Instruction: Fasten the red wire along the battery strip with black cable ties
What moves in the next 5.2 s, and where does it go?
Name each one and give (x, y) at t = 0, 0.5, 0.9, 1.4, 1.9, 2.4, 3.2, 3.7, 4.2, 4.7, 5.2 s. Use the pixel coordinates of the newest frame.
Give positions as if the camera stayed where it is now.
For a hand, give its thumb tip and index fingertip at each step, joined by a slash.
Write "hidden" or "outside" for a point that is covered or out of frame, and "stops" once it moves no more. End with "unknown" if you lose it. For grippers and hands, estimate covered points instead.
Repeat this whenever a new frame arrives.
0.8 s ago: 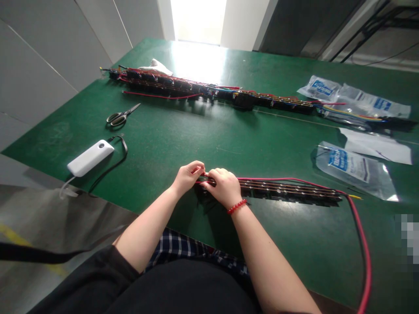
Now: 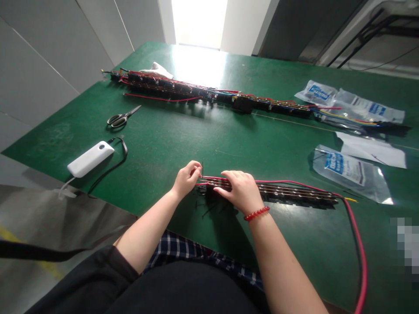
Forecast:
black battery strip with red wire: (267, 192) (270, 194) stops
left hand: (200, 169)/(202, 169) (203, 172)/(202, 170) (207, 184)/(203, 168) (208, 185)/(206, 175) stops
right hand: (217, 187)/(222, 175) (226, 189)/(232, 180) stops

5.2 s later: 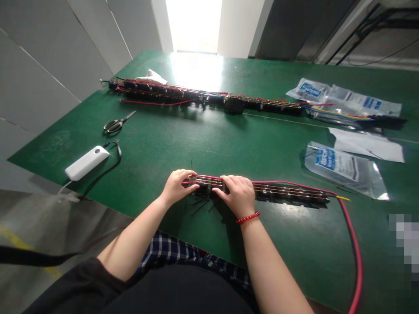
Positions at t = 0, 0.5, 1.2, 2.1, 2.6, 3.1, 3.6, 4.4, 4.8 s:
left hand: (197, 186)/(196, 175) (197, 186)/(196, 176) (186, 185)/(194, 172) (184, 183)/(188, 174) (183, 181)/(188, 174) (184, 180)/(188, 174) (186, 175)/(188, 171) (195, 175)/(195, 173) (197, 175)/(196, 173)

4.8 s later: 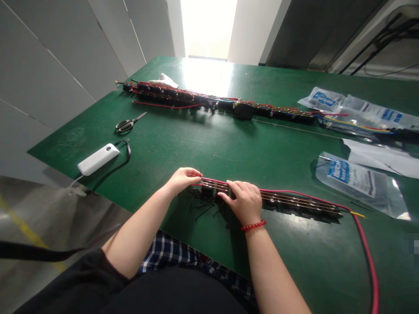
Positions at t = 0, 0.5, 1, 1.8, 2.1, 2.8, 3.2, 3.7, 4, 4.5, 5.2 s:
left hand: (203, 179)/(202, 176) (202, 179)/(201, 174) (210, 189)/(209, 177) (211, 189)/(209, 178) (210, 188)/(209, 178) (210, 188)/(209, 178) (210, 188)/(209, 178) (210, 190)/(209, 178) (224, 193)/(223, 178) (226, 193)/(224, 182) (225, 193)/(223, 182)
right hand: (220, 192)/(228, 183) (220, 192)/(228, 183) (221, 192)/(228, 182) (221, 191)/(227, 182) (221, 192)/(228, 182) (246, 193)/(246, 187) (246, 197)/(244, 187) (244, 198)/(244, 188) (245, 198)/(244, 188) (245, 199)/(244, 187) (241, 200)/(246, 187)

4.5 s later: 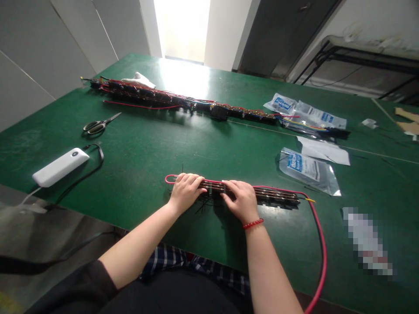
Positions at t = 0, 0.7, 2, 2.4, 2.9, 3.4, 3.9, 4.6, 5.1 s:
left hand: (206, 189)/(204, 179) (206, 189)/(203, 179) (206, 188)/(204, 178) (185, 183)/(182, 170) (184, 184)/(187, 174) stops
right hand: (224, 193)/(223, 182) (220, 194)/(224, 182) (235, 195)/(238, 187) (234, 194)/(237, 187) (233, 191)/(237, 187) (213, 205)/(214, 202) (208, 208)/(210, 214) (207, 213)/(209, 220) (203, 213)/(204, 221)

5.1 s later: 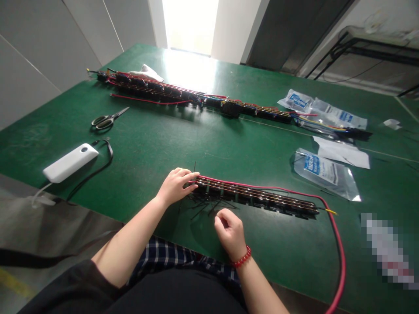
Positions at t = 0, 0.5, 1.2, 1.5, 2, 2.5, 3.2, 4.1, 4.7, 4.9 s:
black cable tie: (213, 209) (213, 210) (211, 206) (208, 204) (205, 204) (208, 208) stops
left hand: (196, 185)/(199, 174) (194, 183)/(197, 172) (210, 203)/(212, 203) (210, 205)/(212, 205) (203, 201)/(206, 200) (201, 206)/(205, 204) (204, 210)/(208, 206) stops
right hand: (217, 217)/(218, 225) (215, 213)/(216, 221) (212, 212)/(209, 214) stops

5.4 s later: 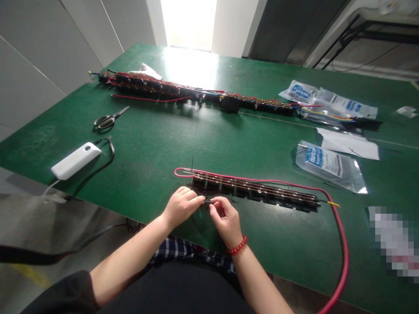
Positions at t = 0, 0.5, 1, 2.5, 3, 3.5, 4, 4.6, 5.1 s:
black cable tie: (208, 201) (208, 202) (211, 200) (217, 194) (215, 194) (216, 195) (218, 194) (214, 182) (207, 181)
left hand: (202, 202)/(204, 200) (203, 202)/(205, 199) (202, 202)/(204, 200) (200, 184)/(198, 179) (203, 183)/(205, 171) stops
right hand: (211, 205)/(210, 203) (212, 205)/(211, 204) (220, 203)/(219, 202) (229, 194)/(229, 196) (227, 196)/(227, 197) (228, 195)/(228, 196) (231, 194)/(232, 197) (222, 188)/(223, 193) (211, 183)/(211, 187)

